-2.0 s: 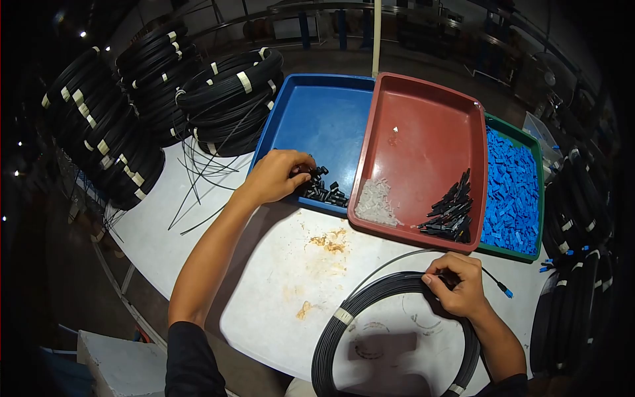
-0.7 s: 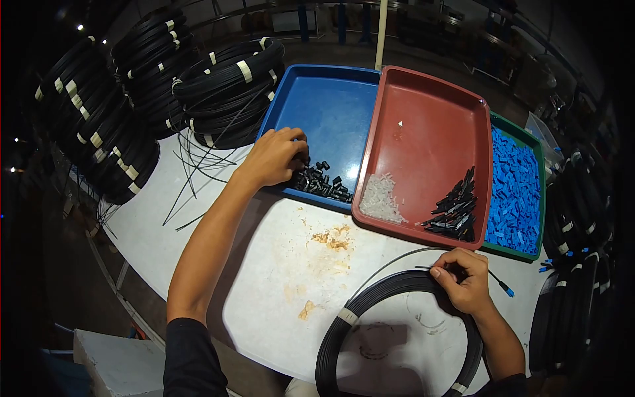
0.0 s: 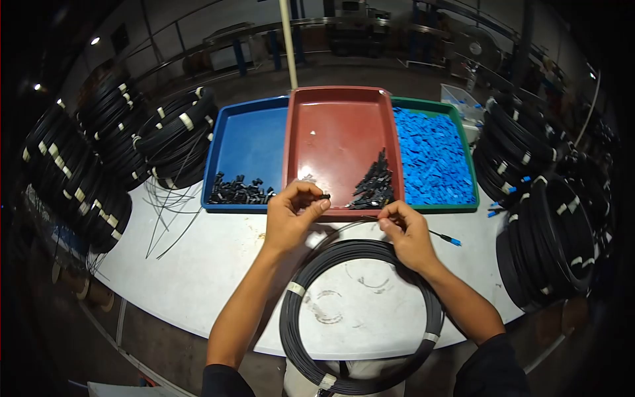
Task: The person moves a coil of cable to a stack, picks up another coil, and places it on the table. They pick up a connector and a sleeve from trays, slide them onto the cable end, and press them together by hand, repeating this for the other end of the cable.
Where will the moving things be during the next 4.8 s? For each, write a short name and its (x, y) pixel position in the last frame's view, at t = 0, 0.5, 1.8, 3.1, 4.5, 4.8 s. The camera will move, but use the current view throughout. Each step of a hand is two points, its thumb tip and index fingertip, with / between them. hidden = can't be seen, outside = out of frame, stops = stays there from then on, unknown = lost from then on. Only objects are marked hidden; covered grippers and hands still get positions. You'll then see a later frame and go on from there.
small black sleeve: (323, 198) (352, 227) (356, 236) (359, 240) (357, 248) (364, 250)
left hand: (326, 204)/(320, 194) (351, 236)/(347, 224) (354, 242)/(349, 236) (355, 246)/(351, 239) (357, 254)/(357, 243) (362, 257)/(363, 245)
right hand: (381, 222)/(381, 221) (383, 232)/(386, 231) (381, 236)/(385, 234) (380, 240)/(384, 239) (375, 247)/(377, 245) (369, 254)/(373, 247)

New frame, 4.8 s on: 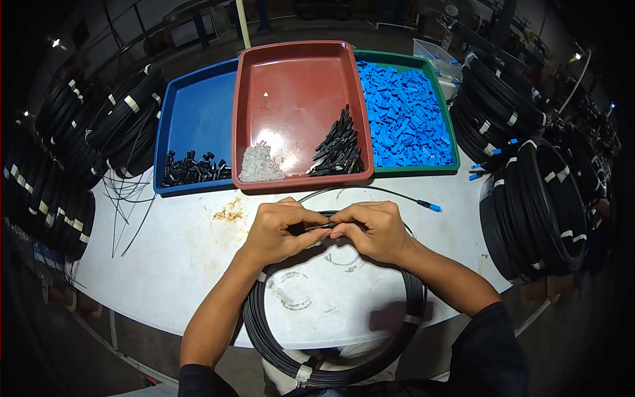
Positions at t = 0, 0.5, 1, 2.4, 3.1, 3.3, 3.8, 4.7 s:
coil of black cable with blue connector: (333, 299) (333, 298) (334, 298) (334, 298) (320, 293) (317, 291) (311, 285) (312, 286)
small black sleeve: (327, 225) (328, 222) (329, 221) (331, 223) (218, 182) (178, 173) hidden hidden
left hand: (326, 233)/(326, 219) (323, 229)/(324, 215) (320, 225)/(320, 218) (323, 230)/(324, 220) (219, 186)/(216, 176) (176, 178)/(174, 169) (185, 159)/(184, 150) (204, 160)/(208, 153)
right hand: (333, 229)/(337, 221) (336, 226)/(340, 220) (334, 226)/(336, 217) (335, 234)/(342, 221) (344, 218)/(336, 213) (349, 214)/(334, 206) (350, 219)/(336, 212) (348, 221)/(331, 213)

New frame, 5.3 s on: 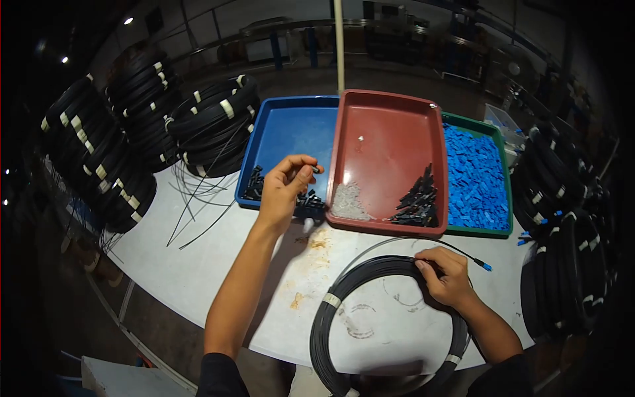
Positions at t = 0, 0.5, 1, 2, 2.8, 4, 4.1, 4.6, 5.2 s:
coil of black cable with blue connector: (389, 330) (403, 335) (404, 330) (404, 331) (402, 331) (412, 315) (413, 312) (411, 309) (405, 329)
small black sleeve: (316, 170) (404, 234) (407, 250) (417, 263) (413, 265) hidden hidden hidden hidden
black connector with white tip: hidden hidden hidden hidden hidden hidden hidden (416, 193) (408, 231)
left hand: (309, 166)/(314, 162) (403, 234)/(403, 224) (404, 253)/(404, 245) (412, 270)/(416, 259) (405, 271)/(409, 263) (417, 204)/(417, 196) (423, 203)/(422, 192) (424, 195)/(421, 191) (412, 238)/(412, 226)
right hand: (421, 263)/(419, 258) (433, 252)/(433, 246) (429, 255)/(429, 252) (420, 267)/(425, 257) (419, 268)/(419, 264) (415, 270)/(416, 264) stops

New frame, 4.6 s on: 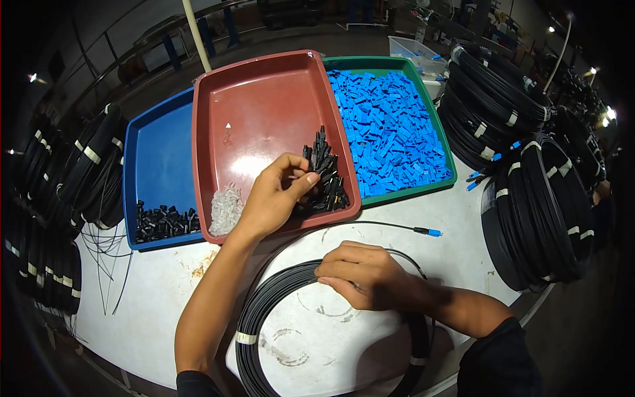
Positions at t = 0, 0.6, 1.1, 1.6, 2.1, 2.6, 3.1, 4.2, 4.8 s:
coil of black cable with blue connector: (332, 335) (337, 354) (335, 363) stops
black connector with white tip: (303, 175) (295, 237) (299, 260) (308, 268) (303, 279) stops
left hand: (314, 175)/(310, 169) (304, 245)/(300, 228) (302, 265)/(300, 234) (307, 276)/(310, 247) (304, 276)/(302, 249) (302, 276)/(300, 248) (302, 276)/(296, 256) (305, 281)/(305, 269) (311, 282)/(298, 255)
right hand: (324, 283)/(321, 276) (325, 286)/(323, 280) (324, 288)/(321, 282) (323, 286)/(320, 278) (329, 278)/(319, 271) (335, 280)/(318, 277) (336, 281)/(317, 280) (333, 271)/(327, 266) (334, 272)/(323, 266)

